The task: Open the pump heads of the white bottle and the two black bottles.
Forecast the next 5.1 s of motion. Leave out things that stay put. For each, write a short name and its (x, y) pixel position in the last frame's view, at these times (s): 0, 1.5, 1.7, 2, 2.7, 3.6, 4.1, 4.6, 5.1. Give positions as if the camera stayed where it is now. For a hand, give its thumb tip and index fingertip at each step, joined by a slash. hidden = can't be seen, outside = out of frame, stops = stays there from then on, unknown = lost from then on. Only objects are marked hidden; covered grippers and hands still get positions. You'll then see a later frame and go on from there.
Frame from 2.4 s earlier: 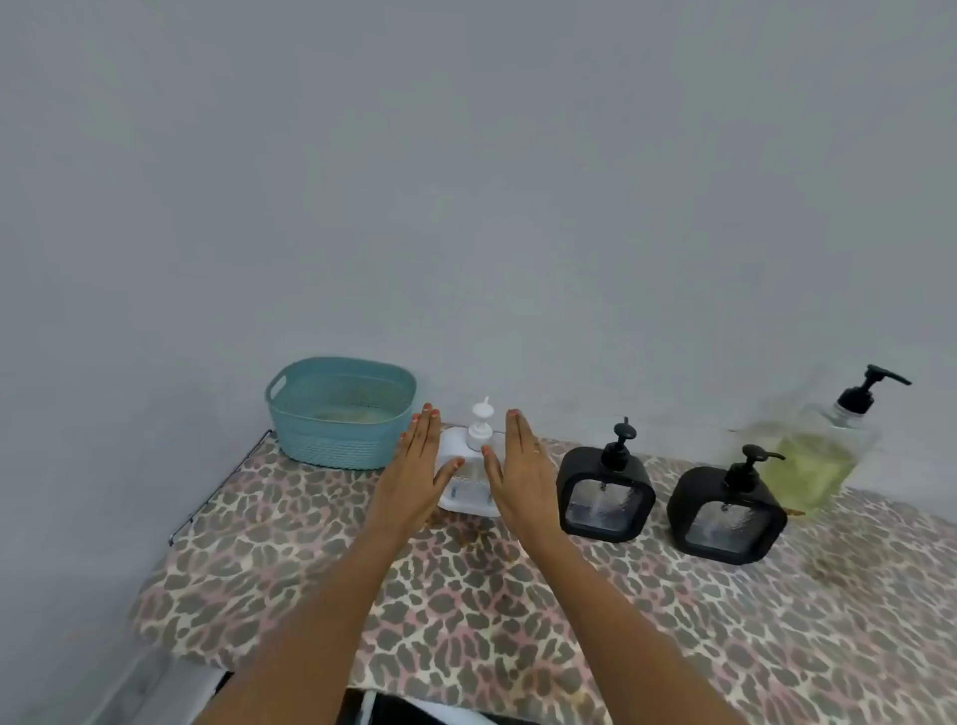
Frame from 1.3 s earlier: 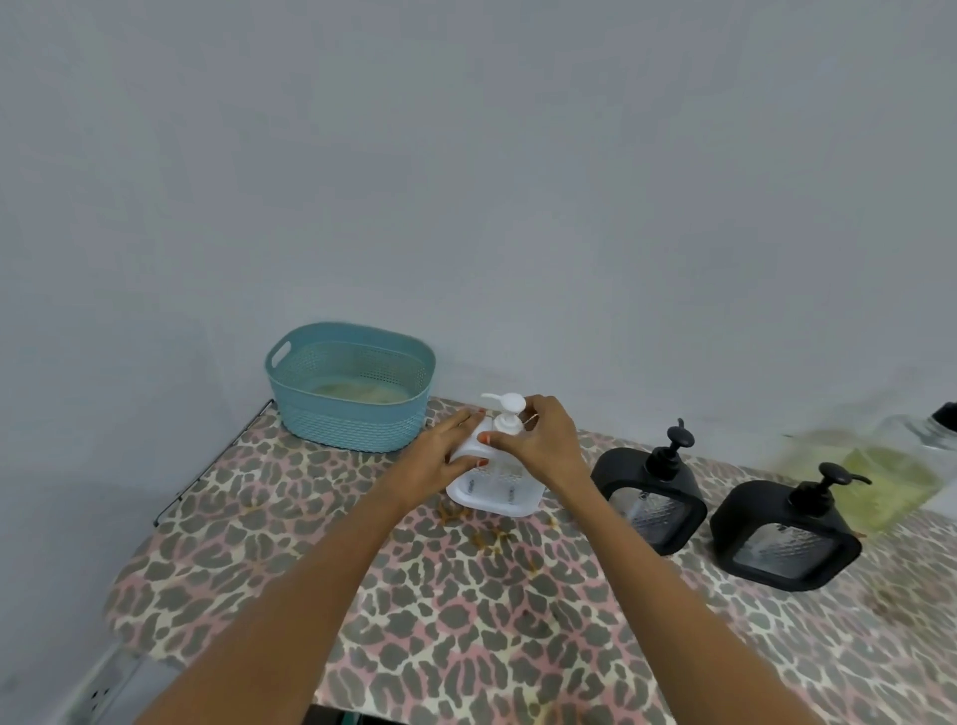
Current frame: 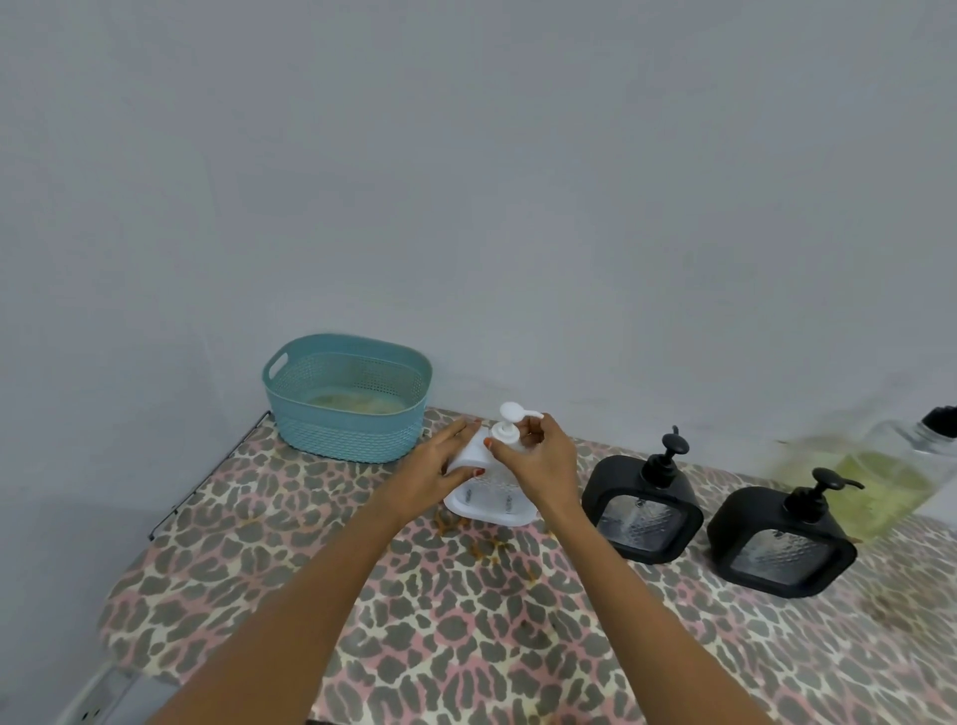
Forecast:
white pump head with tube: (507, 431) (525, 364) (536, 344) (526, 438) (469, 570) (471, 534) stops
left hand: (474, 465)/(472, 414) (479, 467)/(474, 414) (482, 463)/(474, 415) (482, 461)/(477, 420) (481, 462)/(477, 416) (651, 487)/(644, 436) (639, 502)/(634, 455) stops
right hand: (487, 438)/(514, 420) (506, 366)/(532, 338) (518, 340)/(548, 314) (503, 428)/(528, 416) (450, 556)/(475, 573) (667, 468)/(692, 455) (637, 465)/(651, 462) (641, 472)/(644, 448) (647, 474)/(644, 450)

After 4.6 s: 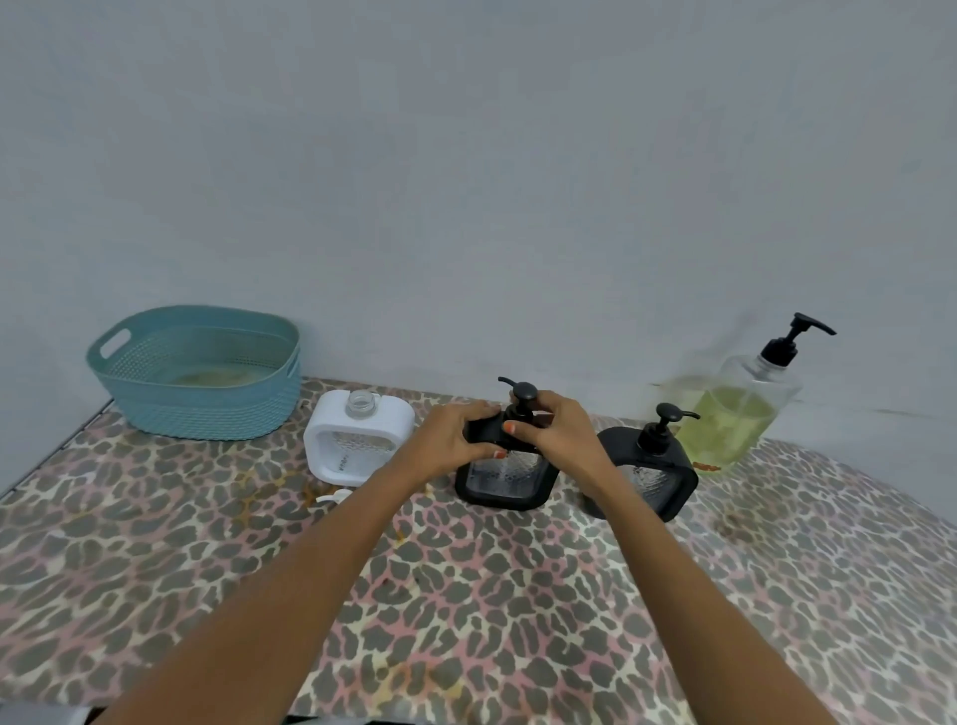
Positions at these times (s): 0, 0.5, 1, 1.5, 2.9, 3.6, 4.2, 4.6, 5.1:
black pump head with short tube: (519, 413) (520, 414) (520, 410) (519, 410) (565, 319) (510, 545) (510, 571) stops
left hand: (499, 454)/(498, 407) (501, 454)/(501, 406) (500, 451)/(498, 405) (501, 454)/(499, 407) (504, 455)/(500, 405) (501, 453)/(496, 407) (516, 438)/(505, 390) (628, 446)/(626, 407) (631, 468)/(633, 430)
right hand: (502, 422)/(510, 399) (507, 424)/(505, 401) (504, 420)/(513, 386) (503, 422)/(524, 392) (547, 321)/(566, 301) (492, 530)/(517, 523) (549, 499)/(562, 508) (655, 431)/(682, 418) (637, 438)/(649, 425)

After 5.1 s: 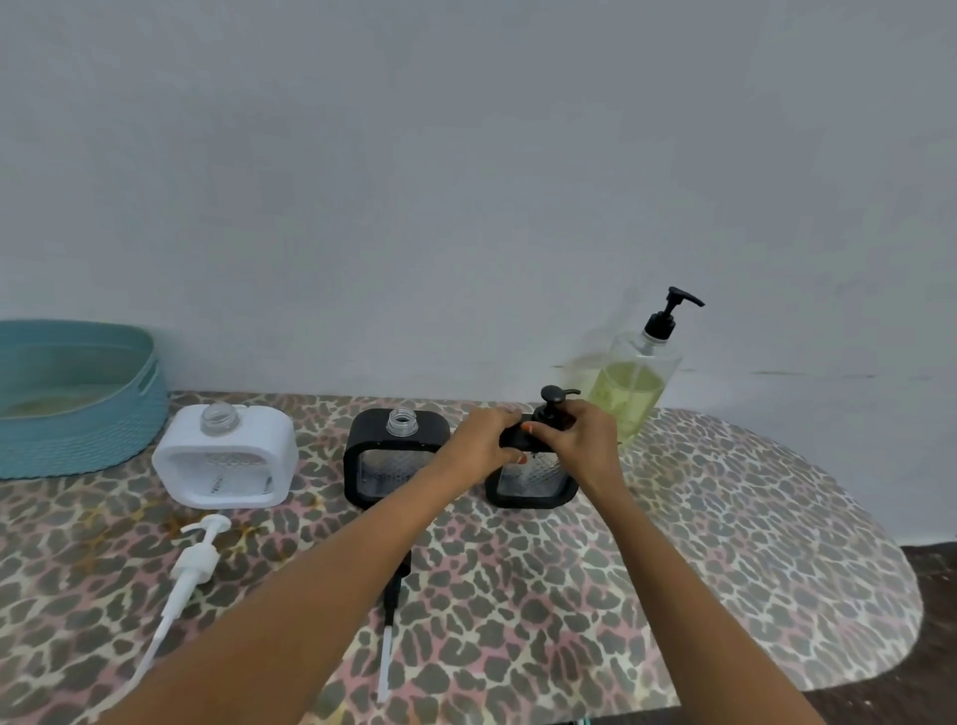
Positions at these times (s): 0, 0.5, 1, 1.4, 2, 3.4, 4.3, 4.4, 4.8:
black pump head with short tube: (550, 417) (549, 414) (548, 416) (549, 416) (548, 415) (624, 362) (549, 557) stops
left hand: (525, 454)/(528, 414) (525, 454)/(522, 411) (523, 457)/(519, 408) (522, 458)/(516, 408) (521, 458)/(521, 416) (522, 463)/(517, 407) (520, 458)/(515, 407) (524, 460)/(517, 405) (553, 417)/(543, 378)
right hand: (529, 423)/(541, 408) (536, 434)/(526, 405) (539, 428)/(542, 392) (537, 429)/(552, 393) (523, 418)/(560, 403) (608, 363)/(628, 342) (541, 552)/(549, 548) (542, 550)/(549, 548) (614, 467)/(624, 455)

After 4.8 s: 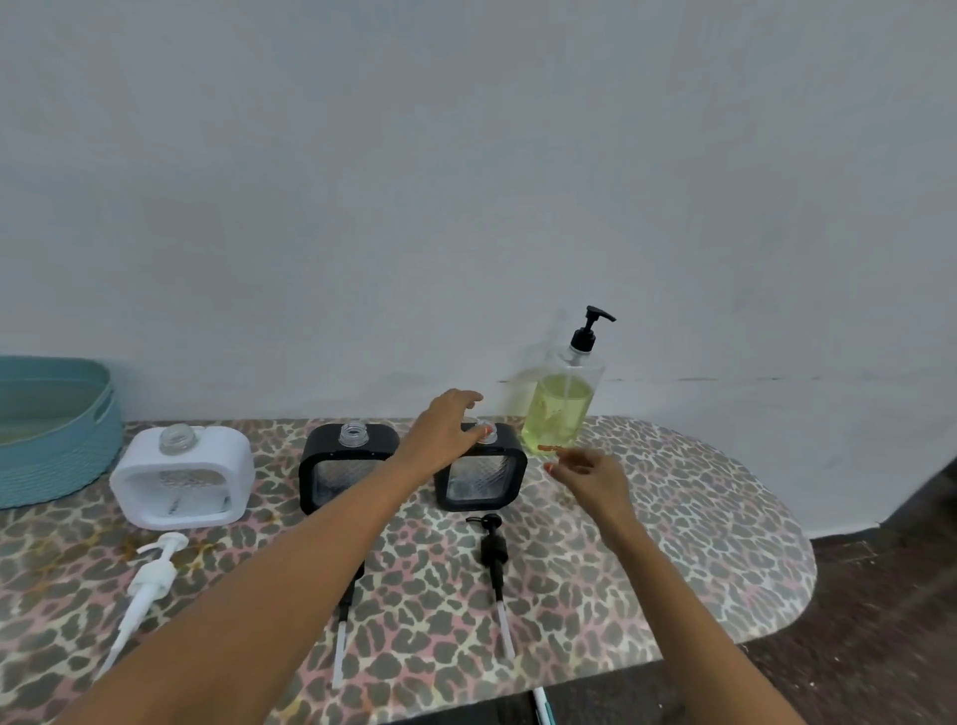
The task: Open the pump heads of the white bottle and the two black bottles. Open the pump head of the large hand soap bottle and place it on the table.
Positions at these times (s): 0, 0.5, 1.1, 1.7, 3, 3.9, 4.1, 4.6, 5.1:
large clear bottle of yellow soap: (561, 404) (561, 399) (572, 400) (580, 392) (423, 562) stops
black pump head with long tube: (583, 339) (583, 339) (595, 348) (608, 292) (444, 468) (445, 459) stops
left hand: (490, 423)/(481, 390) (558, 392)/(533, 354) (581, 389)/(561, 352) (586, 360)/(556, 303) (466, 530)/(436, 445) stops
right hand: (545, 464)/(555, 454) (570, 409)/(591, 373) (567, 414)/(583, 383) (566, 400)/(597, 358) (434, 462)/(448, 454) (429, 474)/(441, 419) (426, 471)/(451, 445) (424, 467)/(453, 443) (424, 467)/(457, 437)

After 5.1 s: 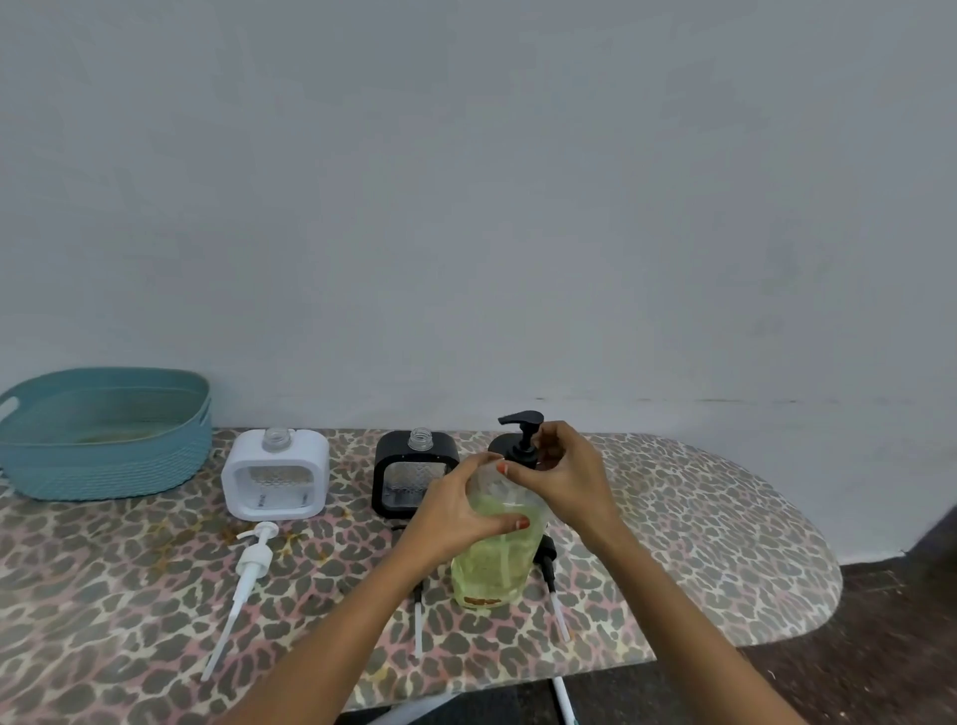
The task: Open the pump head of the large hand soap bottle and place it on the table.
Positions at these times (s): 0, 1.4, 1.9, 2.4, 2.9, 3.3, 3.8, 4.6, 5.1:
large clear bottle of yellow soap: (498, 537) (499, 537) (500, 536) (502, 537) (503, 538) (504, 536) (510, 533) stops
black pump head with long tube: (522, 453) (524, 450) (576, 384) (716, 355) (749, 362) (727, 356) (841, 494) (734, 588) (713, 581)
right hand: (498, 463)/(525, 438) (494, 456)/(526, 432) (552, 392)/(570, 362) (695, 348)/(702, 333) (735, 353)/(741, 341) (712, 353)/(722, 338) (827, 477)/(824, 476) (720, 567)/(722, 602) (695, 544)/(706, 569)

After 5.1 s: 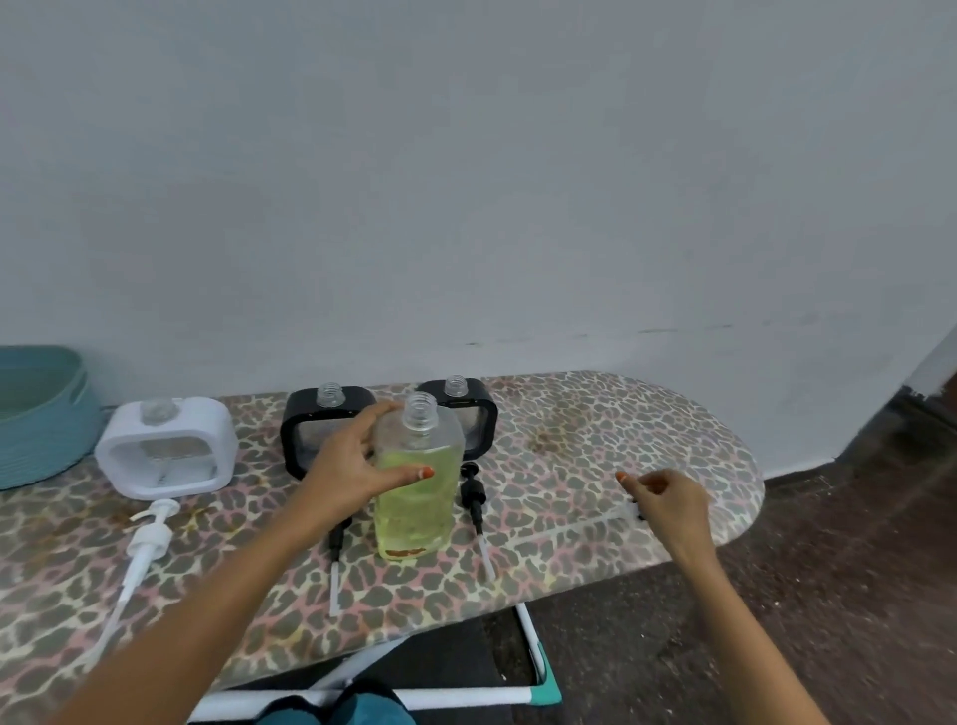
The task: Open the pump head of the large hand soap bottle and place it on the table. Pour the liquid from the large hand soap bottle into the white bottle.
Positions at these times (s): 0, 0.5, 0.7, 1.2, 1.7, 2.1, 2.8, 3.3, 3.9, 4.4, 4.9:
white square dispenser bottle: (167, 448) (167, 448) (167, 448) (167, 448) (165, 444) (136, 427) (100, 536) (151, 542) (146, 535) (146, 534) (164, 542)
large clear bottle of yellow soap: (417, 481) (412, 479) (410, 479) (424, 483) (387, 468) (427, 478) (330, 434) (313, 433) (321, 427) (320, 422) (315, 428)
left hand: (433, 482)/(410, 404) (437, 474)/(412, 403) (437, 473)/(415, 403) (162, 421)/(123, 374) (175, 464)/(148, 413) (146, 445)/(111, 409) (120, 537)/(119, 462) (180, 531)/(177, 476) (159, 527)/(179, 469) (174, 522)/(170, 461) (179, 532)/(182, 470)
right hand: (617, 471)/(629, 494) (404, 507)/(430, 406) (398, 504)/(414, 419) (419, 507)/(425, 437) (382, 553)/(378, 526) (406, 507)/(425, 434) (300, 483)/(337, 396) (300, 480)/(319, 397) (329, 464)/(322, 390) (343, 451)/(321, 382) (332, 453)/(317, 386)

